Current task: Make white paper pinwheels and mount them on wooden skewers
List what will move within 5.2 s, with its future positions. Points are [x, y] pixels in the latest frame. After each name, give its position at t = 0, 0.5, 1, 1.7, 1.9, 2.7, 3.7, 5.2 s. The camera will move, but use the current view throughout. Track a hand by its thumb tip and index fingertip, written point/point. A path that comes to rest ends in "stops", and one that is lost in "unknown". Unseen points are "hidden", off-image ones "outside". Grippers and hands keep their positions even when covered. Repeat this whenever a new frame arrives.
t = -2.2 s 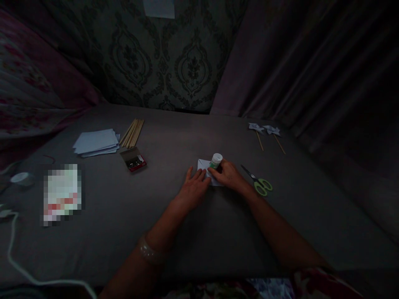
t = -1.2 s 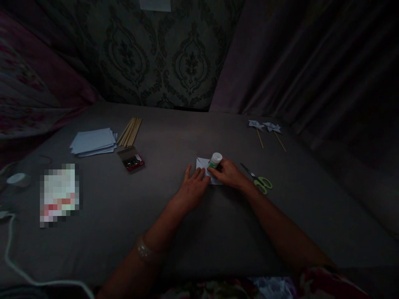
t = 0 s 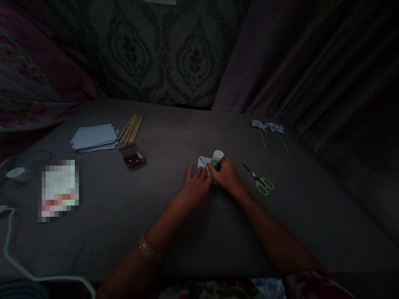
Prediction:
green and white glue stick: [216, 159] [217, 161] [216, 160] [220, 155] [240, 152] [216, 158] [218, 159] [211, 171]
left hand: [206, 188]/[211, 179] [208, 186]/[212, 180] [209, 186]/[211, 180] [208, 185]/[211, 180] [208, 185]/[210, 181] [211, 185]/[214, 177] [211, 186]/[215, 179] [221, 174]/[220, 160]
right hand: [210, 165]/[212, 162] [210, 169]/[212, 166] [210, 168]/[213, 167] [211, 160]/[216, 163] [234, 151]/[233, 156] [210, 165]/[213, 164] [211, 168]/[214, 166] [219, 165]/[211, 169]

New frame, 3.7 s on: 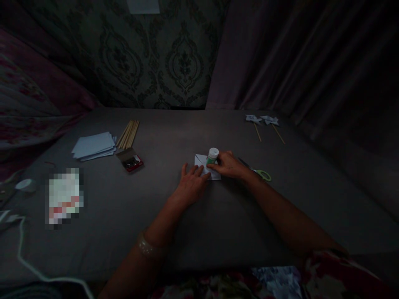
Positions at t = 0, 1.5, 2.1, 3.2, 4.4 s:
green and white glue stick: [212, 156] [203, 166] [205, 167] stops
left hand: [207, 182]/[211, 176] [212, 169]/[211, 155] [213, 169]/[210, 159] [215, 170]/[212, 159] [218, 174]/[219, 160]
right hand: [206, 165]/[209, 163] [210, 160]/[204, 165] [216, 169]/[214, 157] [221, 172]/[217, 170] [223, 170]/[218, 157]

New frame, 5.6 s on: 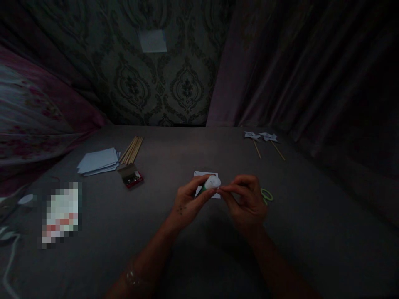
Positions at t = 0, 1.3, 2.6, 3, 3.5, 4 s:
green and white glue stick: [207, 187] [115, 196] hidden hidden [103, 166] [138, 160]
left hand: [214, 190]/[214, 179] [105, 192]/[105, 188] unknown
right hand: [221, 189]/[221, 189] [181, 220]/[189, 222] [180, 222]/[187, 226] [179, 223]/[187, 227] [180, 219]/[187, 224] [182, 217]/[188, 223]

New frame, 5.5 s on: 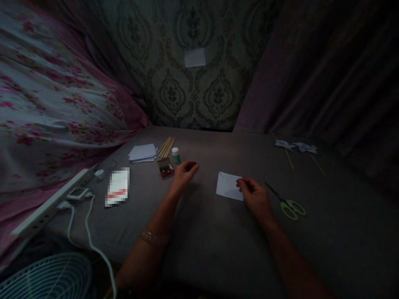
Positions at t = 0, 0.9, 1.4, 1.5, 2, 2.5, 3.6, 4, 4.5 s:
white paper square with diagonal cuts: [230, 186] [232, 185] [229, 179] [230, 175] [217, 172] [208, 165] [206, 161] [211, 163] [215, 164]
left hand: [198, 166]/[198, 164] [220, 184]/[219, 182] [219, 173]/[218, 173] [220, 172]/[219, 172] [218, 171]/[217, 169] [209, 166]/[209, 166] [210, 165]/[207, 166] [213, 167]/[213, 166] [216, 168]/[216, 167]
right hand: [239, 179]/[237, 183] [240, 188]/[241, 179] [242, 178]/[243, 173] [243, 174]/[243, 170] [230, 165]/[231, 161] [224, 167]/[224, 161] [213, 175]/[213, 175] [218, 170]/[217, 172] [221, 169]/[220, 172]

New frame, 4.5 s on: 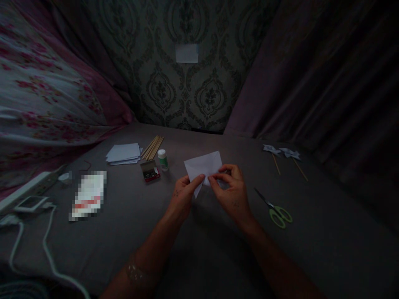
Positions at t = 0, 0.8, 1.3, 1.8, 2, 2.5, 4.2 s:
white paper square with diagonal cuts: [204, 171] [206, 173] [207, 179] [215, 176] [211, 177] [206, 178] [199, 173]
left hand: [206, 176]/[206, 174] [209, 179]/[208, 178] [207, 179]/[207, 179] [203, 172]/[207, 179] [210, 180]/[208, 179] [205, 179]/[203, 181] [200, 176]/[197, 178]

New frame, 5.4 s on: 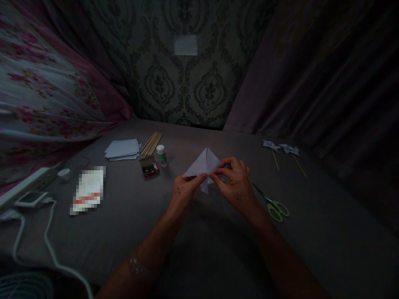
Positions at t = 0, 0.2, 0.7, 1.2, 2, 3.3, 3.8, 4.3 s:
white paper square with diagonal cuts: [206, 169] [206, 169] [206, 170] [206, 171] [203, 172] [208, 178] stops
left hand: [208, 174]/[207, 174] [208, 175]/[207, 174] [209, 175]/[208, 177] [208, 176]/[208, 178] [200, 175]/[200, 176] [206, 180]/[203, 182] [210, 180]/[207, 184] [212, 180]/[208, 184]
right hand: [211, 174]/[212, 176] [212, 174]/[212, 177] [211, 175]/[212, 178] [211, 176]/[211, 179] [227, 172]/[224, 167] [221, 180]/[219, 181] [215, 180]/[214, 180] [215, 180]/[215, 179]

